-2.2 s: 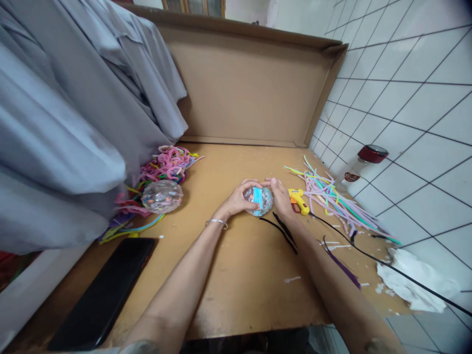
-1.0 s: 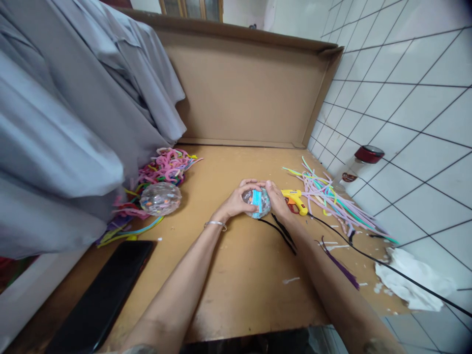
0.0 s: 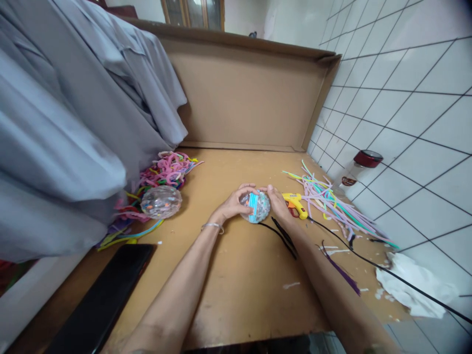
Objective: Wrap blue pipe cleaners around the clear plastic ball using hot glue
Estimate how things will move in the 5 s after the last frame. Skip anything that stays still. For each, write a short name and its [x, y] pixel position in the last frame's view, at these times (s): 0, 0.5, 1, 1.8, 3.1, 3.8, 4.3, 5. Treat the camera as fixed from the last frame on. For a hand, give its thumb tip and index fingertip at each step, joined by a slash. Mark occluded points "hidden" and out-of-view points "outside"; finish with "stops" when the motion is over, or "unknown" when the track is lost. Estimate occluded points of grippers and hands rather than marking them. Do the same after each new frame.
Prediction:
left hand: [253, 213]/[257, 196] [253, 212]/[258, 197] [253, 212]/[257, 195] [256, 210]/[258, 194] [258, 211]/[259, 192] [259, 221]/[259, 189] stops
right hand: [268, 184]/[256, 192] [264, 187]/[253, 190] [267, 185]/[257, 191] [270, 184]/[258, 192] [261, 200]/[257, 189] [260, 195]/[259, 188] [272, 183]/[259, 185] [270, 185]/[255, 191]

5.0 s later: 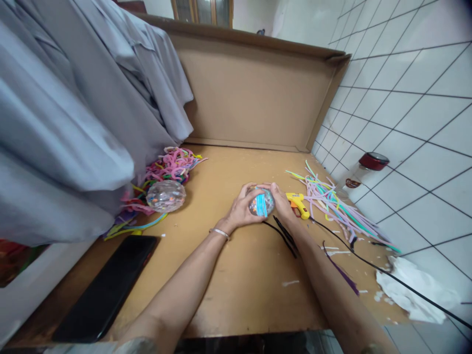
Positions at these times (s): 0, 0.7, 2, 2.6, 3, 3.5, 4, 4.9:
left hand: [265, 219]/[263, 194] [266, 223]/[266, 198] [265, 219]/[265, 192] [265, 220]/[265, 193] [265, 220]/[265, 194] [265, 219]/[265, 193] [265, 215]/[263, 190] [261, 205]/[253, 185]
right hand: [273, 184]/[258, 190] [275, 181]/[259, 192] [274, 183]/[263, 192] [275, 182]/[263, 190] [275, 182]/[263, 190] [273, 182]/[262, 188] [286, 181]/[281, 184] [288, 200]/[299, 202]

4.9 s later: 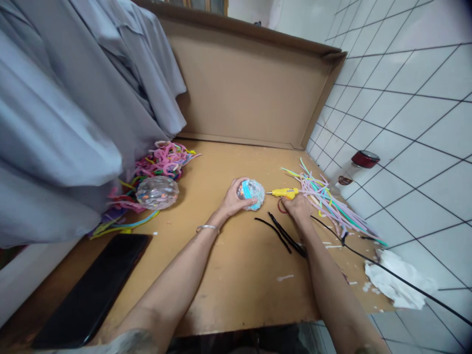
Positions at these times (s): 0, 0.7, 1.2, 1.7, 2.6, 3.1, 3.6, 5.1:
yellow hot glue gun: [287, 194] [285, 182] [284, 182] [284, 182] [284, 183] [285, 182] [284, 182] [286, 190]
left hand: [257, 201]/[249, 181] [259, 203]/[252, 183] stops
right hand: [284, 196]/[294, 198] [283, 189]/[291, 184] [283, 190]/[290, 185] [283, 190]/[290, 186] [283, 189]/[291, 187] [284, 190]/[291, 185] [283, 189]/[290, 185] [286, 196]/[290, 197]

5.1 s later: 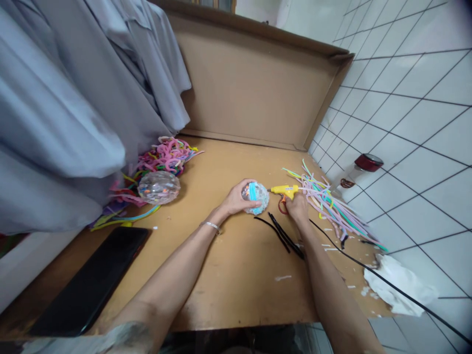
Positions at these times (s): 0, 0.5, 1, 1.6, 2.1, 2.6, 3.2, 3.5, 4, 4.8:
right hand: [288, 196]/[291, 198] [288, 196]/[293, 195] [266, 195]/[265, 190] [265, 194]/[264, 197] [263, 196]/[262, 199] stops

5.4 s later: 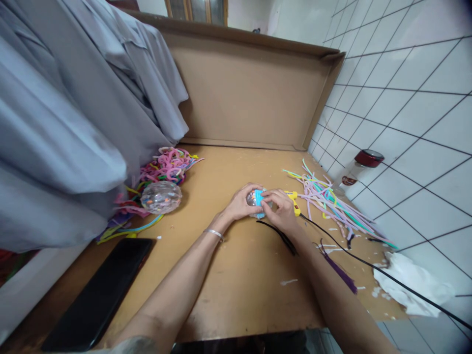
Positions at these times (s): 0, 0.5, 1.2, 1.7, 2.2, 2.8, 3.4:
yellow hot glue gun: [294, 200] [294, 200] [294, 200] [294, 200] [294, 200] [294, 200] [285, 195]
left hand: [264, 210]/[262, 191] [264, 209]/[263, 190] [266, 222]/[264, 191] [263, 210]/[258, 188] [261, 210]/[258, 189] stops
right hand: [263, 202]/[262, 205] [263, 202]/[262, 205] [264, 200]/[263, 204] [268, 195]/[267, 193] [267, 197]/[263, 199] [266, 200]/[255, 192] [283, 199]/[296, 202]

